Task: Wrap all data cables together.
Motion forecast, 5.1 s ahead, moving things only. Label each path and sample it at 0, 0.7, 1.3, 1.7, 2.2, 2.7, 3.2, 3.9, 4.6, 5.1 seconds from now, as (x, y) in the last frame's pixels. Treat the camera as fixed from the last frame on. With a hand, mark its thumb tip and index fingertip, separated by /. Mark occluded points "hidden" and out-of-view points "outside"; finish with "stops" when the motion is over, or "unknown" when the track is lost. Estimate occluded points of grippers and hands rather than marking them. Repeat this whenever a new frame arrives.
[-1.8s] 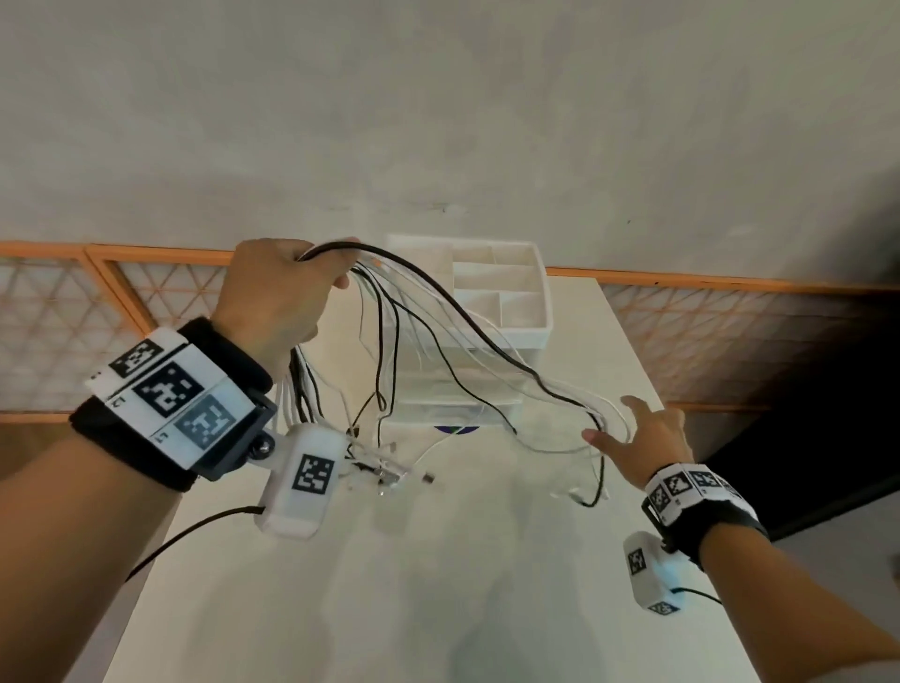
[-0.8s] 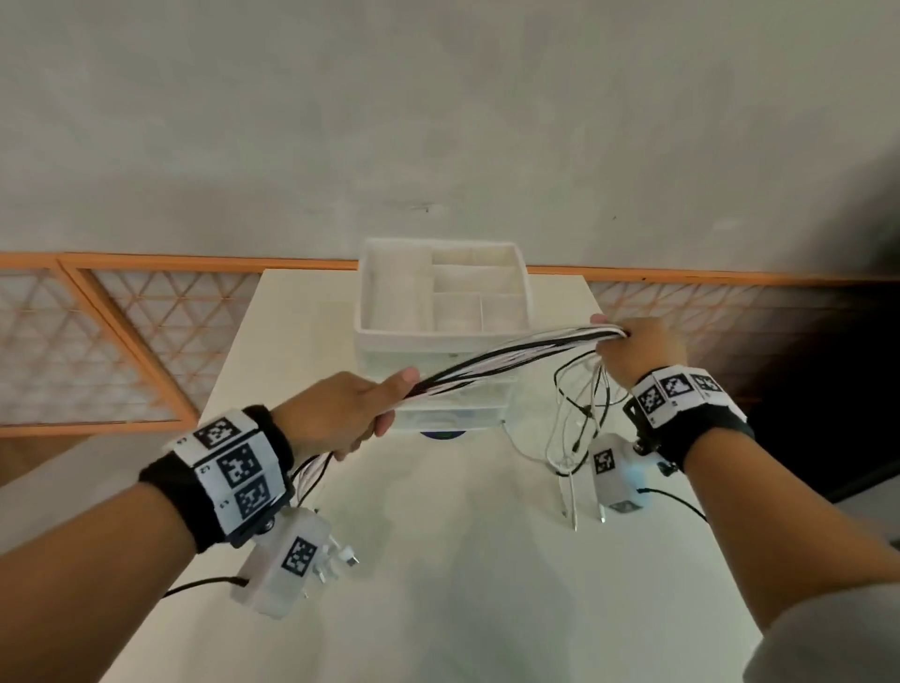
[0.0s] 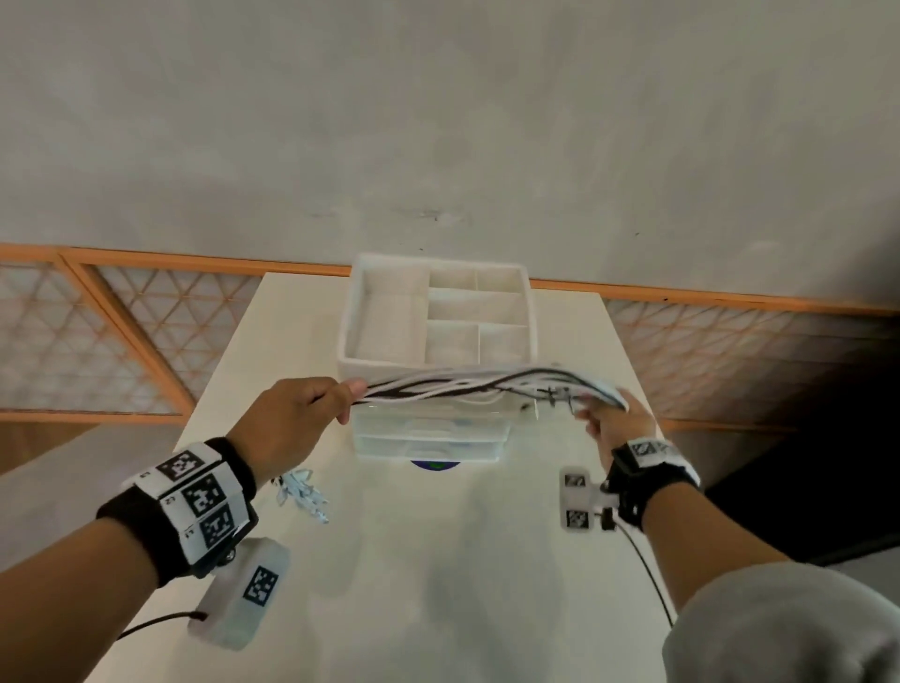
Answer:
bundle of black and white data cables: (478, 383) (494, 537) (400, 557) (363, 570) (344, 570) (349, 595) (351, 598) (385, 587) (369, 476) (305, 557)
left hand: (365, 378)/(338, 424) (460, 495)/(408, 534) (369, 555)/(360, 573) (317, 594)/(316, 610) (270, 515)/(323, 550) (322, 528)/(343, 581) (343, 538)/(346, 574) (380, 541)/(380, 597) (312, 469)/(367, 518) (322, 471)/(337, 521)
right hand: (592, 408)/(586, 398) (463, 562)/(467, 500) (377, 591)/(388, 504) (360, 590)/(347, 554) (362, 577)/(355, 539) (332, 612)/(318, 569) (341, 614)/(322, 552) (345, 593)/(339, 607) (398, 513)/(374, 527) (353, 583)/(356, 511)

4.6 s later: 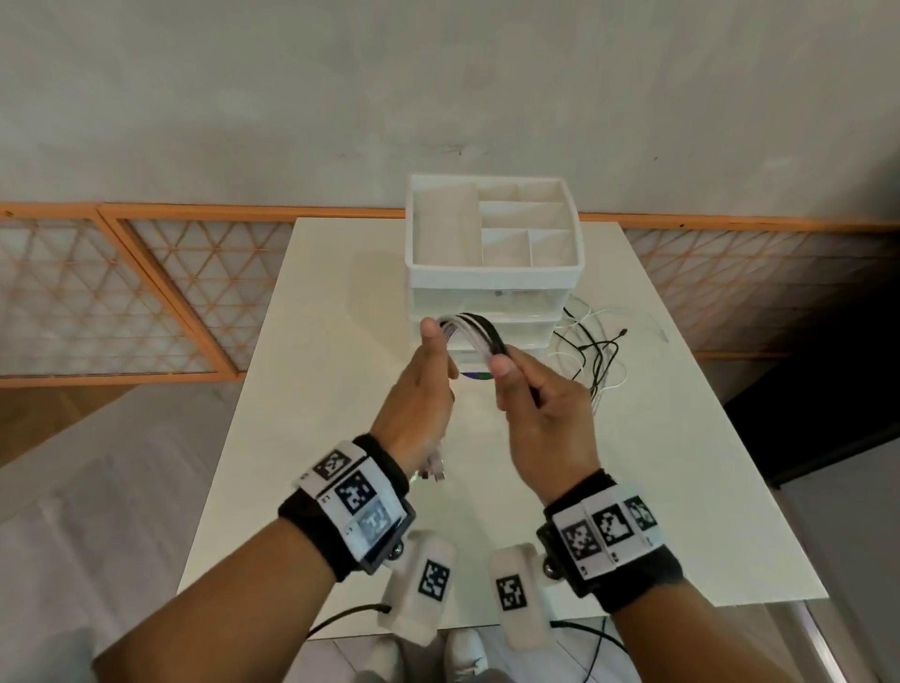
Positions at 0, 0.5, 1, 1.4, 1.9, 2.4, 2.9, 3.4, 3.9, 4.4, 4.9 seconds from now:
bundle of black and white data cables: (472, 331) (427, 396) (466, 394) (463, 392) (452, 375) (430, 381) (467, 406) (399, 361) (416, 365) (393, 331) (403, 301)
left hand: (436, 316)/(463, 378) (439, 324)/(449, 369) (502, 399)/(498, 436) (512, 406)/(471, 442) (480, 344)/(463, 406) (458, 346)/(438, 393) (486, 446)/(451, 449) (428, 357)/(428, 384) (467, 325)/(472, 364) (420, 299)/(426, 324) (440, 275)/(444, 316)
right hand: (500, 358)/(481, 370) (466, 417)/(462, 362) (479, 359)/(461, 361) (475, 356)/(454, 334) (481, 373)/(466, 313) (510, 430)/(537, 447) (501, 400)/(507, 412) (523, 346)/(514, 376) (446, 401)/(419, 369) (467, 420)/(484, 428) (443, 436)/(477, 315)

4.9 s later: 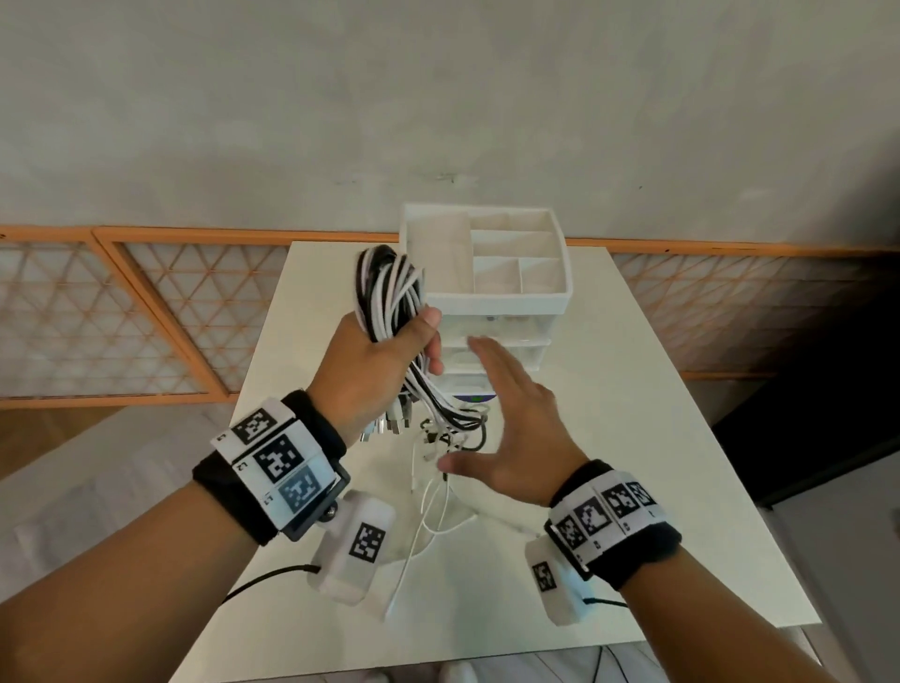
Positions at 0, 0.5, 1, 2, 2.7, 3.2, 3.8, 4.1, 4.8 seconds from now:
bundle of black and white data cables: (397, 331) (447, 428) (459, 409) (403, 372) (366, 359) (462, 425) (434, 385) (414, 382) (441, 385)
left hand: (432, 306)/(437, 346) (475, 435)/(446, 465) (482, 433)/(476, 437) (473, 353)/(463, 371) (406, 354)/(417, 370) (497, 467)/(494, 446) (460, 409)/(456, 395) (454, 400)/(441, 393) (467, 422)/(471, 413)
right hand: (435, 462)/(468, 342) (486, 417)/(507, 429) (500, 407)/(507, 413) (429, 397)/(407, 376) (427, 443)/(434, 433) (484, 434)/(498, 436) (468, 382)/(473, 360) (481, 391)/(470, 408) (472, 371)/(472, 382)

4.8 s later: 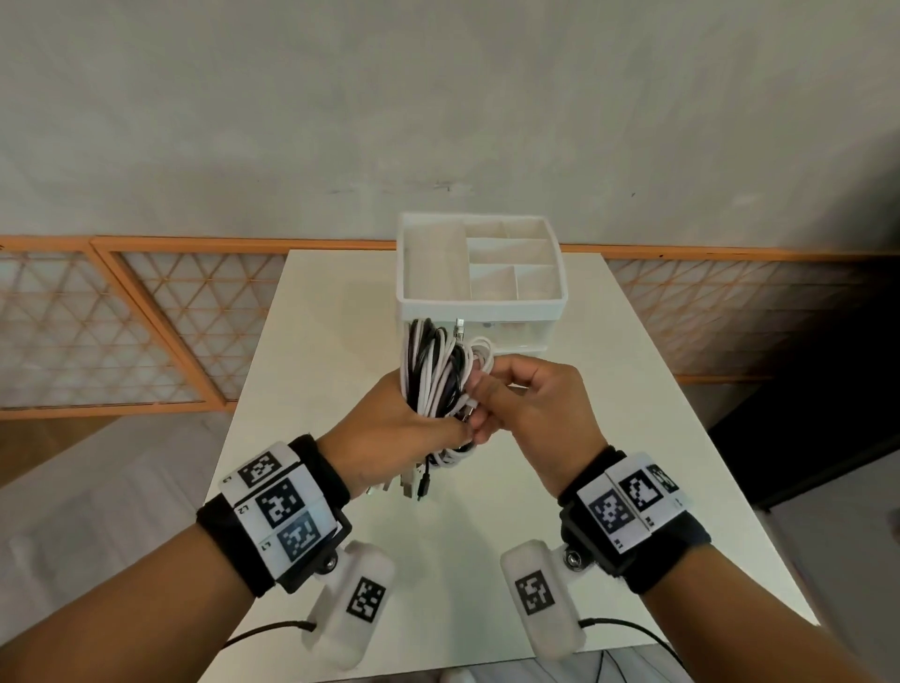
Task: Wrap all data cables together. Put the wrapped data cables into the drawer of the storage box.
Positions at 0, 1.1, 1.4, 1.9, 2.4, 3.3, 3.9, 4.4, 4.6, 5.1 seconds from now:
bundle of black and white data cables: (439, 391) (432, 394) (433, 393) (438, 394) (440, 399) (453, 386) (473, 378) (482, 383) (494, 374) (532, 366)
left hand: (465, 427)/(469, 418) (469, 422)/(473, 411) (473, 420)/(488, 403) (472, 423)/(484, 418) (482, 436)/(488, 412) (484, 408)/(495, 415) (489, 397)/(495, 394) (509, 408)/(499, 391) (517, 389)/(502, 378) (490, 354)/(482, 358)
right hand: (469, 377)/(470, 388) (461, 382)/(470, 374) (464, 388)/(467, 361) (462, 384)/(481, 361) (466, 406)/(481, 386) (435, 448)/(452, 339) (448, 431)/(474, 337) (456, 434)/(479, 355) (477, 416)/(491, 351) (515, 396)/(531, 340)

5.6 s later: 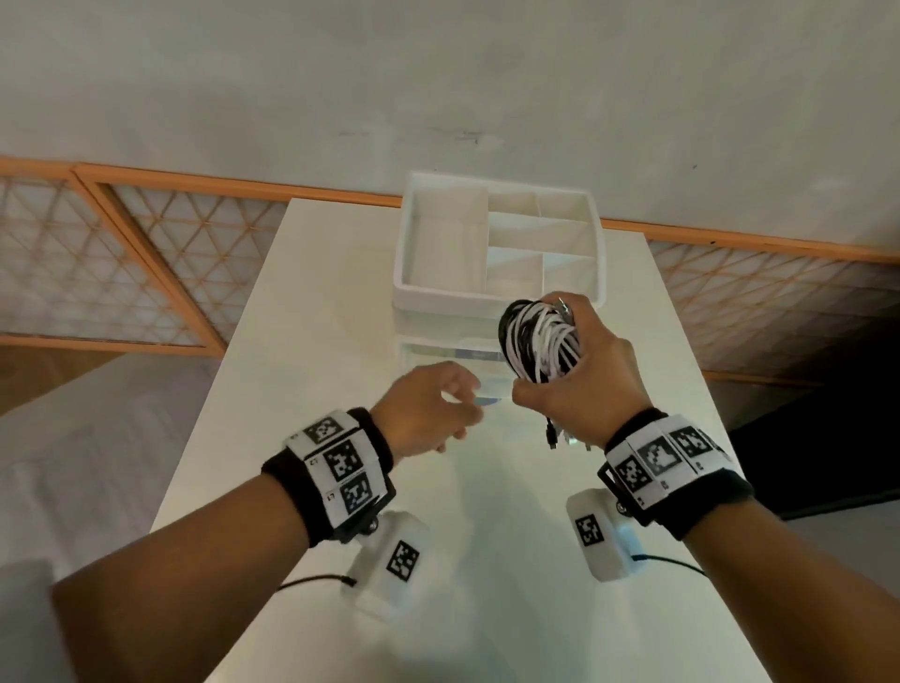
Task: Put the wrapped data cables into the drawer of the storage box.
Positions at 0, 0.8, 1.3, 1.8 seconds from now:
bundle of black and white data cables: (540, 345) (464, 398) (488, 400) (489, 404)
left hand: (477, 408)/(477, 394) (470, 405)/(473, 355) (474, 403)/(473, 367) (476, 406)/(475, 369)
right hand: (518, 386)/(537, 306) (467, 431)/(465, 388) (464, 434)/(480, 380) (454, 445)/(481, 378)

